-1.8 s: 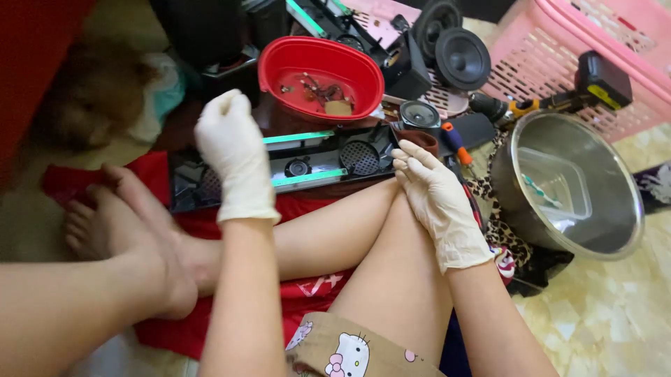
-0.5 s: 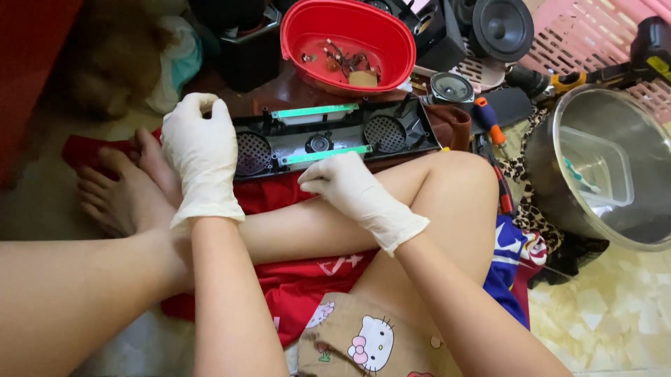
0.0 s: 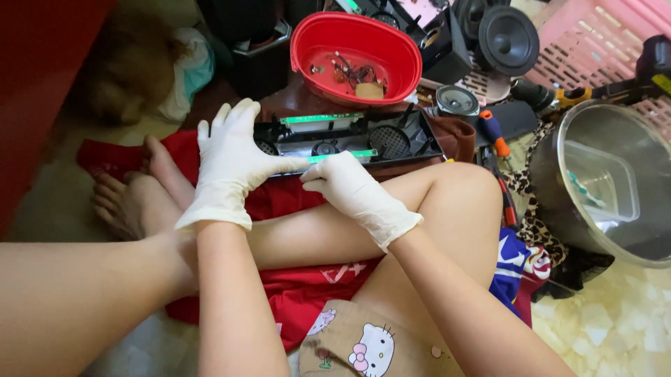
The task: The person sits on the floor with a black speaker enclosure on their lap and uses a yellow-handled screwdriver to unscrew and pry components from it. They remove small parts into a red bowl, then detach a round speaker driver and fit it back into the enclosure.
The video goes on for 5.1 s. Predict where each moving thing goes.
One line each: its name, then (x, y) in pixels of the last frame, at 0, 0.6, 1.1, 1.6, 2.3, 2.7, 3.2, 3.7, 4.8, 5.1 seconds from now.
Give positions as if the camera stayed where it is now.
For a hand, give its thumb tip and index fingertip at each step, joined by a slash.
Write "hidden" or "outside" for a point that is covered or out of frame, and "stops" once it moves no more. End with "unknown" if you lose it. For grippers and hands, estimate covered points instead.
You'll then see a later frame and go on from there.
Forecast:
yellow-handled screwdriver: hidden (454, 156) (454, 156) (454, 156) (454, 156) (454, 156) (454, 156) (454, 156) (469, 147) (522, 109)
black speaker enclosure panel with green strips: (315, 145) (319, 135) (318, 132) (310, 134) (345, 137) stops
left hand: (306, 163)/(259, 105) (286, 177)/(269, 96) (279, 173)/(267, 89) (269, 127)/(262, 90) (415, 130)/(422, 131) (435, 152)/(462, 148) (455, 155)/(455, 135) (443, 138)/(439, 128) (430, 115)/(424, 110) (424, 107)/(420, 105)
right hand: (305, 190)/(300, 185) (321, 189)/(317, 182) (289, 189)/(292, 185) (282, 182)/(283, 169) (464, 115)/(439, 115) (452, 118)/(446, 126) (455, 118)/(445, 125) (491, 125)/(488, 130) (460, 159)/(481, 147) (512, 113)/(521, 111)

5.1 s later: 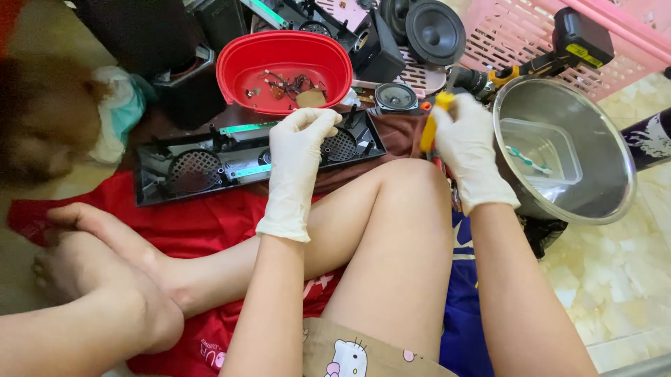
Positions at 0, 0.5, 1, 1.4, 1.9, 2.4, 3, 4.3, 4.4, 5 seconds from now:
yellow-handled screwdriver: (442, 103) (371, 133) (418, 115) (408, 122) (392, 134) (382, 138) (382, 137) (384, 141) (384, 140) (381, 137)
left hand: (340, 115)/(340, 112) (284, 101)/(280, 98) (267, 103)/(268, 103) (281, 107)/(282, 112) (278, 103)/(282, 107) (283, 104)/(281, 107) (283, 109)/(285, 108) (291, 115)/(293, 110) (290, 114)/(293, 109) (287, 116)/(293, 115)
right hand: (435, 107)/(444, 104) (396, 133)/(369, 138) (438, 143)/(428, 120) (441, 148)/(429, 131) (425, 160)/(413, 123) (426, 130)/(399, 126) (425, 129)/(399, 125) (420, 134)/(403, 128) (419, 132)/(401, 127) (415, 125)/(402, 125)

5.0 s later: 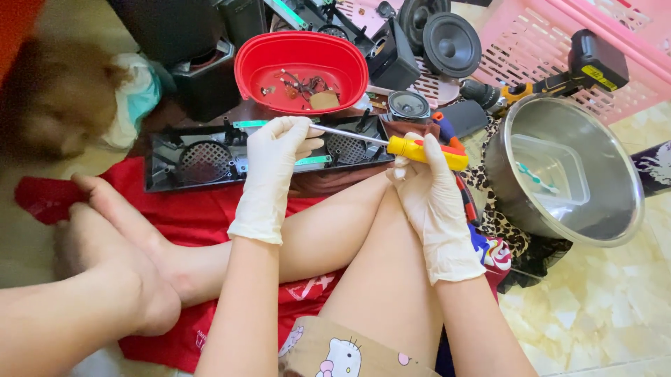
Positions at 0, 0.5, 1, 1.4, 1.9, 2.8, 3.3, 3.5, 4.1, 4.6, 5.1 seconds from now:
yellow-handled screwdriver: (396, 146) (369, 116) (311, 91) (282, 77) (287, 78) (285, 78) (271, 78) (270, 79) (269, 78) (243, 78) (213, 80)
left hand: (307, 119)/(311, 118) (276, 114)/(280, 111) (233, 120)/(250, 107) (225, 121)/(241, 115) (219, 122)/(243, 114) (220, 128)/(222, 133) (175, 152)/(167, 131) (172, 152)/(167, 131) (171, 154)/(165, 134) (192, 152)/(182, 129) (238, 143)/(228, 130)
right hand: (432, 136)/(418, 136) (396, 102)/(391, 106) (323, 72)/(334, 76) (278, 62)/(301, 54) (284, 58)/(310, 54) (286, 57)/(307, 56) (269, 56)/(290, 55) (268, 57)/(288, 56) (266, 57)/(288, 54) (242, 57)/(254, 70) (197, 64)/(223, 62)

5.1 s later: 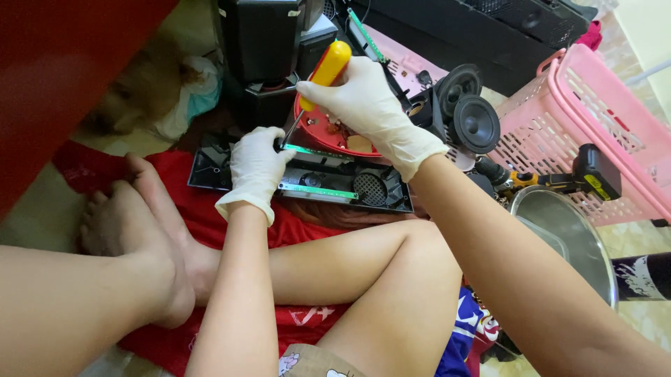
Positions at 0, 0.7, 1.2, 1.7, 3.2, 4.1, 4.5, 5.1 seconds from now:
yellow-handled screwdriver: (308, 102) (310, 84) (302, 79) (300, 82) (299, 92) (305, 90) (305, 91) (295, 91)
right hand: (304, 86)/(319, 88) (313, 67)/(322, 19) (291, 20)/(313, 14) (304, 63)/(298, 25) (305, 71)/(305, 34) (314, 75)/(297, 23) (313, 75)/(296, 27) (297, 75)/(279, 26)

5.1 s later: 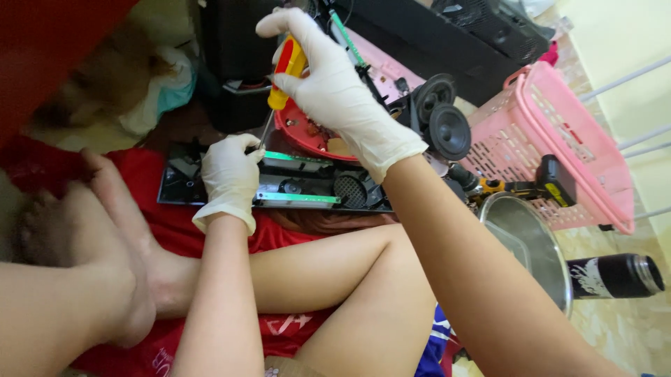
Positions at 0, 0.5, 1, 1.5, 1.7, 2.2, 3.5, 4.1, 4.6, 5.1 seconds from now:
right hand: (279, 83)/(264, 32) (276, 71)/(276, 33) (275, 61)/(295, 30) (285, 69)/(304, 33) (282, 77)/(286, 44) (288, 91)/(286, 52) (280, 74)/(281, 54) (289, 84)/(283, 49) (276, 56)/(300, 31) (258, 78)/(263, 45)

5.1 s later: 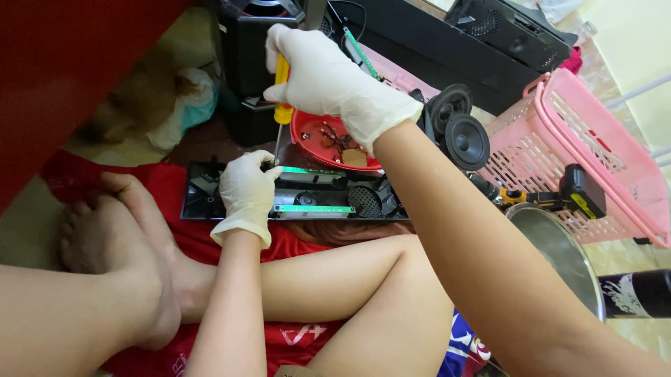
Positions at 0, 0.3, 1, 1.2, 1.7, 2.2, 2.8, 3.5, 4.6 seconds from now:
right hand: (274, 97)/(279, 66) (281, 101)/(282, 75) (293, 120)/(283, 94) (277, 105)/(295, 86) (283, 104)/(271, 87) (278, 99)/(260, 76) (274, 92)/(268, 66) (288, 102)/(277, 61) (281, 102)/(299, 75)

